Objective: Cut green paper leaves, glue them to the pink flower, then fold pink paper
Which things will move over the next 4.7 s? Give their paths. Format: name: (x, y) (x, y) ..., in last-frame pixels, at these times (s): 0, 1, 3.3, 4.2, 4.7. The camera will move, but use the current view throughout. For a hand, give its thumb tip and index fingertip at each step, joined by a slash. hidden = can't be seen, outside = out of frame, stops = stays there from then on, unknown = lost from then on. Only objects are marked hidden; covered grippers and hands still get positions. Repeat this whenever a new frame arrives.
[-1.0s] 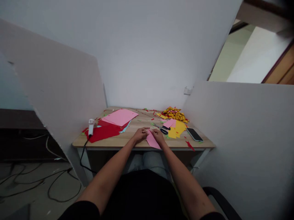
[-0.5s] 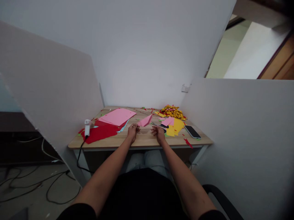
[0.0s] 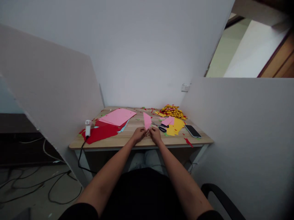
folded pink paper: (147, 121) (151, 126) (146, 130) (149, 128) (149, 128)

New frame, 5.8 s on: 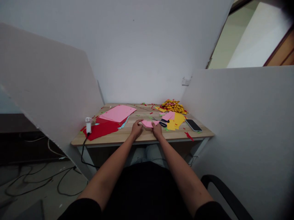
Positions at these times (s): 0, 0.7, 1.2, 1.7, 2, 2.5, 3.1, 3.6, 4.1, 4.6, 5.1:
folded pink paper: (148, 123) (151, 121) (149, 130) (149, 133) (147, 128) (148, 128) (149, 130) (148, 131) (147, 131) stops
left hand: (144, 122)/(143, 120) (147, 122)/(147, 123) (144, 136)/(148, 133) (146, 130)/(144, 130) (146, 128)/(145, 125) (147, 130)/(147, 127) (143, 132)/(145, 130) (142, 132)/(143, 131) (139, 134)/(143, 130) (142, 132)/(143, 132) (137, 129)/(139, 130)
right hand: (151, 122)/(152, 121) (155, 122)/(154, 117) (149, 136)/(148, 134) (150, 129)/(149, 127) (150, 128)/(147, 129) (151, 130)/(147, 130) (151, 133)/(147, 131) (149, 133)/(146, 133) (147, 134)/(145, 131) (146, 134)/(145, 130) (147, 134)/(146, 133)

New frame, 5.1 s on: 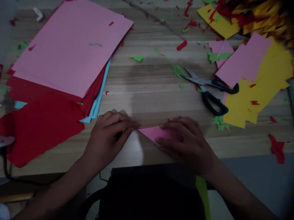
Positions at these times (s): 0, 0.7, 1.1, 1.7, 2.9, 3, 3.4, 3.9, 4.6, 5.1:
folded pink paper: (158, 134) (165, 155) (181, 174) (173, 173) (170, 175) (168, 171) (172, 170) (181, 173) (171, 161) (162, 151)
left hand: (134, 126)/(140, 124) (147, 132)/(144, 127) (175, 144)/(166, 138) (173, 146)/(173, 152) (170, 149)/(170, 154) (169, 146)/(171, 150) (173, 147)/(167, 157) (178, 147)/(172, 157) (168, 136)/(165, 150) (162, 117)/(159, 125)
right hand: (162, 144)/(159, 140) (156, 141)/(161, 145) (171, 145)/(176, 151) (177, 143)/(177, 148) (179, 134)/(178, 124) (173, 138)/(171, 129) (171, 138)/(174, 147) (184, 127)/(189, 152) (172, 136)/(174, 146) (161, 137)/(161, 144)

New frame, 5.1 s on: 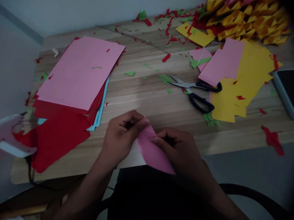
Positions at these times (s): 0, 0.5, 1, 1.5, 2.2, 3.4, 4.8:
folded pink paper: (153, 149) (146, 130) (140, 136) (149, 131) (157, 126) (157, 123) (164, 126)
left hand: (150, 120)/(148, 127) (129, 107)/(123, 105) (121, 120)/(109, 124) unknown
right hand: (152, 138)/(153, 144) (185, 144)/(183, 141) (157, 140)/(153, 142) (188, 132)/(187, 133) (160, 135)/(156, 130) (159, 120)/(164, 125) (173, 122)/(177, 127)

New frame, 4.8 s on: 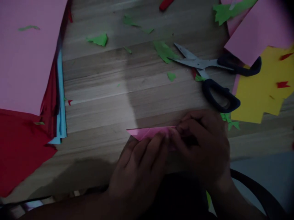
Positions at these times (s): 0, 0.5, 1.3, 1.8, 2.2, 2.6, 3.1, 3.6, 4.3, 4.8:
folded pink paper: (161, 134) (163, 136) (165, 157) (160, 169) (155, 163) (156, 161) outside hidden hidden hidden
left hand: (160, 163)/(168, 144) (155, 157)/(168, 141) (149, 162)/(151, 141) (144, 169)/(142, 150) (143, 164)/(146, 146) (153, 173)/(147, 157) outside/(152, 218) unknown
right hand: (173, 127)/(179, 135) (175, 130)/(178, 130) (155, 161)/(154, 134) (171, 163)/(172, 142) (151, 160)/(157, 137) (176, 157)/(181, 142) outside unknown

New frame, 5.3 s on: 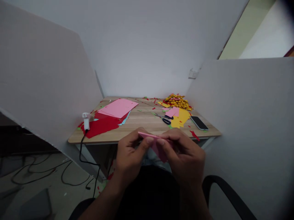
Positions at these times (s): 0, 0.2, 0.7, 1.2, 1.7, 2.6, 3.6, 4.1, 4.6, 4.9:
folded pink paper: (155, 142) (154, 137) (146, 138) (143, 135) (143, 137) (149, 144) (150, 143) (142, 136) (143, 134) (140, 133)
left hand: (153, 136)/(153, 143) (153, 134)/(154, 136) (147, 133)/(149, 137) (141, 130)/(149, 131) (141, 129)/(141, 128) (152, 136)/(152, 140) (155, 138)/(156, 137) (142, 128)/(143, 127) (147, 135)/(145, 132) (142, 128)/(141, 128)
right hand: (159, 139)/(159, 142) (160, 134)/(159, 138) (155, 143)/(145, 141) (144, 151)/(140, 137) (157, 152)/(153, 149) (152, 143)/(153, 150) (156, 141)/(156, 149) (146, 141)/(147, 146) (155, 138)/(154, 142) (149, 143)/(147, 133)

